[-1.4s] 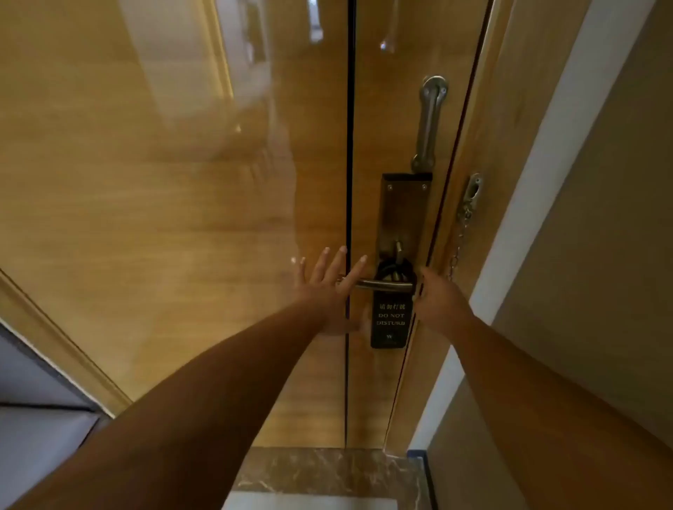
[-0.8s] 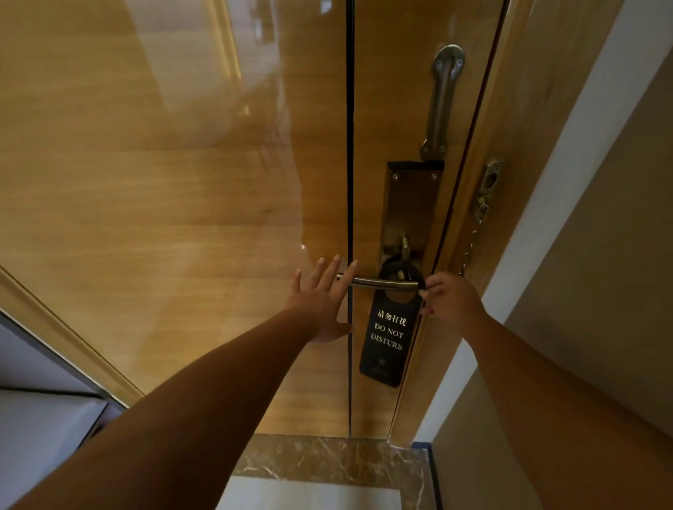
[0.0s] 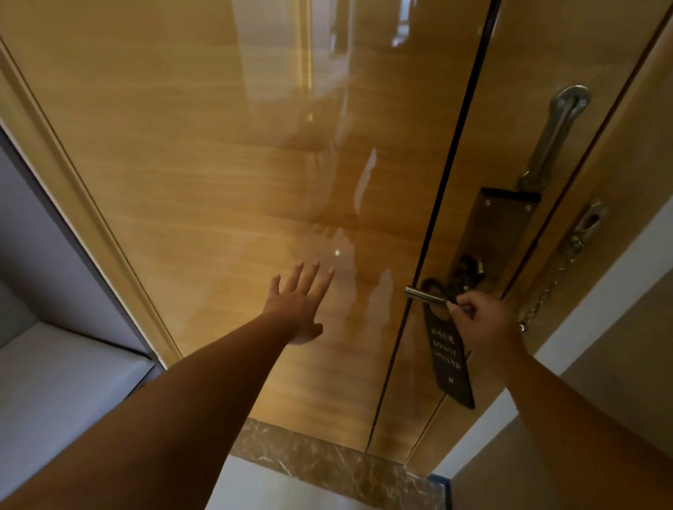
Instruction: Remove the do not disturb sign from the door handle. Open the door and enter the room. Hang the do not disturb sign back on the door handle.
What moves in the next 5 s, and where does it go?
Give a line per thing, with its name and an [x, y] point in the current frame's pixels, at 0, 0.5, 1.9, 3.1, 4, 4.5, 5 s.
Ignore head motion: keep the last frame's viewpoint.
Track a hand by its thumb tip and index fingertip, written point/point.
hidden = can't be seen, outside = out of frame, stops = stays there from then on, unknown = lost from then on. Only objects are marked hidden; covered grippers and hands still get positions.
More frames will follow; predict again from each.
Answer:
black do not disturb sign: [447, 345] [445, 342] [543, 433] outside outside outside hidden
glossy wooden door: [316, 210] [316, 210] [324, 240] outside outside outside outside
left hand: [325, 324]/[330, 264] [410, 289]/[401, 252] [461, 440]/[416, 436] unknown
right hand: [449, 306]/[453, 313] [488, 283]/[475, 292] [573, 347]/[543, 349] outside outside outside outside

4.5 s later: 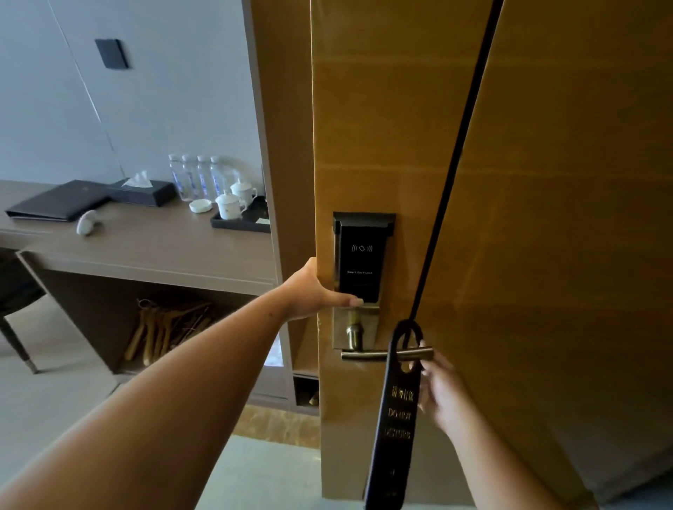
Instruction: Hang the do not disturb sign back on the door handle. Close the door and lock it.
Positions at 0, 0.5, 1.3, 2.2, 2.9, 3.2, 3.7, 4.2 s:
black do not disturb sign: [397, 419] [333, 370] [344, 378] [344, 378] hidden hidden hidden hidden
glossy wooden door: [473, 252] [453, 253] [480, 271] hidden hidden hidden hidden hidden
left hand: [362, 306]/[342, 263] [361, 299]/[340, 261] [359, 299]/[336, 259] outside unknown
right hand: [419, 357]/[408, 357] [370, 355]/[368, 362] [447, 348]/[444, 339] unknown

